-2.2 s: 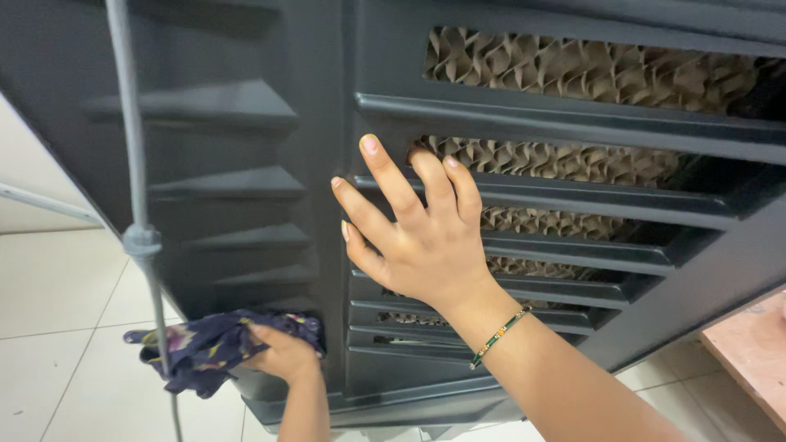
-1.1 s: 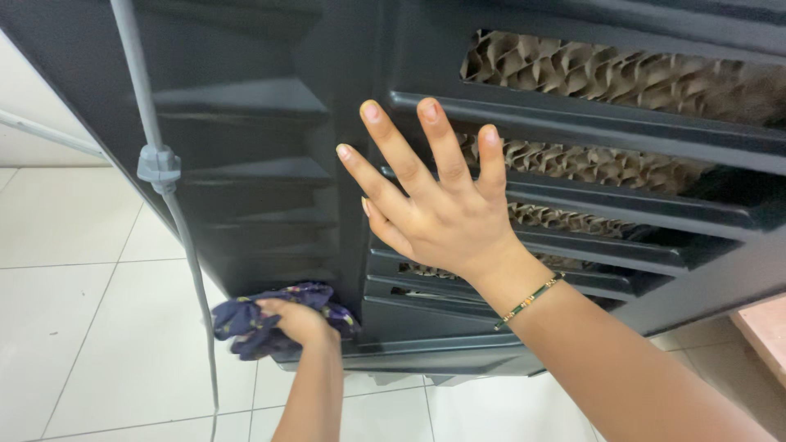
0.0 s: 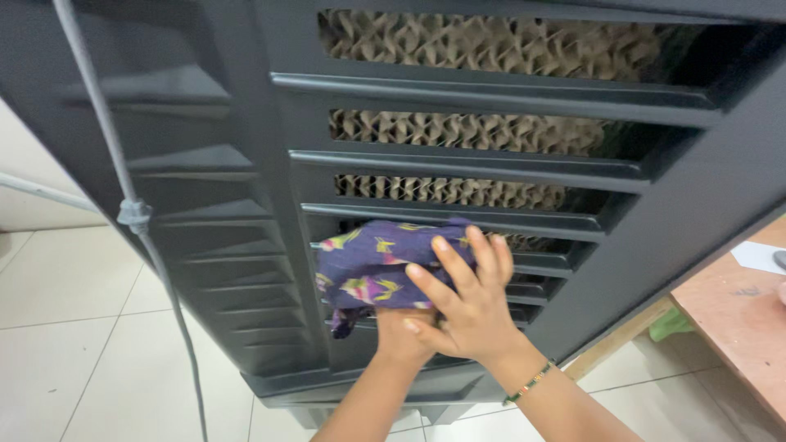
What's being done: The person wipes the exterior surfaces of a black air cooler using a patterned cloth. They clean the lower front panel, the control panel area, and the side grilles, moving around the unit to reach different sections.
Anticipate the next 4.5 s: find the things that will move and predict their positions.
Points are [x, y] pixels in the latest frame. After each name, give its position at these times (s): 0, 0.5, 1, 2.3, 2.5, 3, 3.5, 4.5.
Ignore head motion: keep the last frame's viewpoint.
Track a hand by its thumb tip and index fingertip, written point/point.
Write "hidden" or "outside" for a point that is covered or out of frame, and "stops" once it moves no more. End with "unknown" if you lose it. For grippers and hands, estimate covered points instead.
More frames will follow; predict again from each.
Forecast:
purple floral cloth: [387, 264] [491, 266] [402, 260] [453, 266] [498, 273] [476, 284] [394, 276] [411, 312]
left hand: [454, 294]/[444, 252] [530, 309]/[551, 283] [438, 304]/[454, 279] [444, 305]/[480, 287] [492, 320]/[528, 300] [477, 322]/[509, 305] [386, 310]/[419, 297] [396, 335]/[408, 316]
right hand: [408, 324]/[414, 268] [524, 294]/[535, 255] [408, 307]/[410, 265] [477, 325]/[486, 301] [515, 339]/[527, 314] [491, 339]/[508, 313] [398, 335]/[420, 305] [433, 360]/[434, 338]

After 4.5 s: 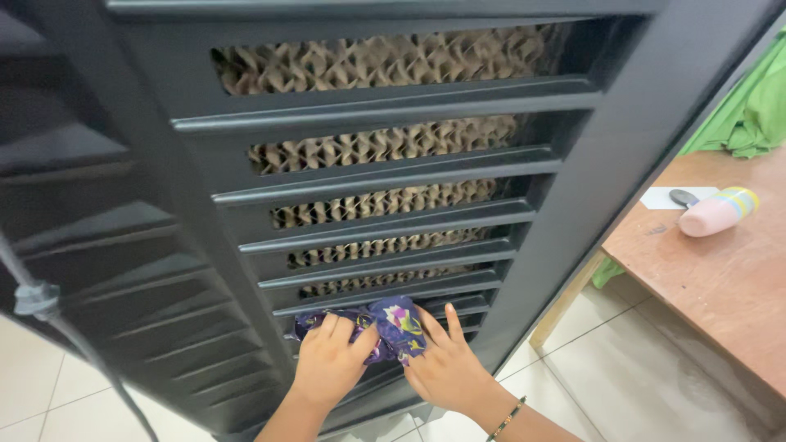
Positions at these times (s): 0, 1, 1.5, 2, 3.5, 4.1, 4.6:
purple floral cloth: [378, 325] [442, 317] [347, 342] [388, 345] [449, 275] [357, 290] [325, 251]
left hand: [369, 352]/[376, 331] [450, 340]/[450, 325] [343, 373]/[341, 358] [402, 378]/[400, 367] [476, 296]/[473, 241] [369, 297]/[375, 270] [347, 248]/[280, 235]
right hand: [410, 367]/[406, 344] [473, 363]/[473, 323] [404, 391]/[389, 345] [440, 363]/[441, 302] [498, 241]/[505, 200] [506, 234]/[508, 205] [508, 235]/[511, 206]

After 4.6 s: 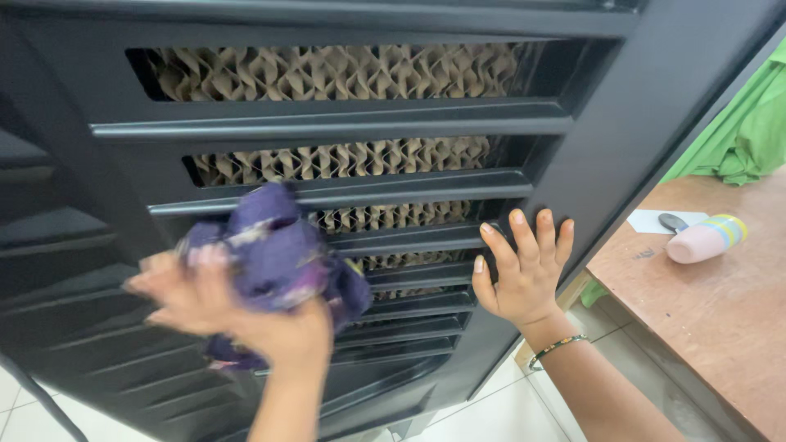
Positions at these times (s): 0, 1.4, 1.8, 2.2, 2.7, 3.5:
purple floral cloth: [273, 268] [356, 257] [451, 269] [529, 265] [668, 57] [527, 269]
left hand: [298, 266]/[223, 249] [419, 296]/[382, 240] [480, 297]/[499, 258] [555, 300]/[611, 251] [681, 118]/[784, 4] [546, 308]/[554, 274]
right hand: [482, 255]/[485, 226] [472, 304]/[484, 227] [478, 331]/[496, 245] [594, 336]/[709, 228] [585, 200]/[746, 73] [516, 324]/[529, 298]

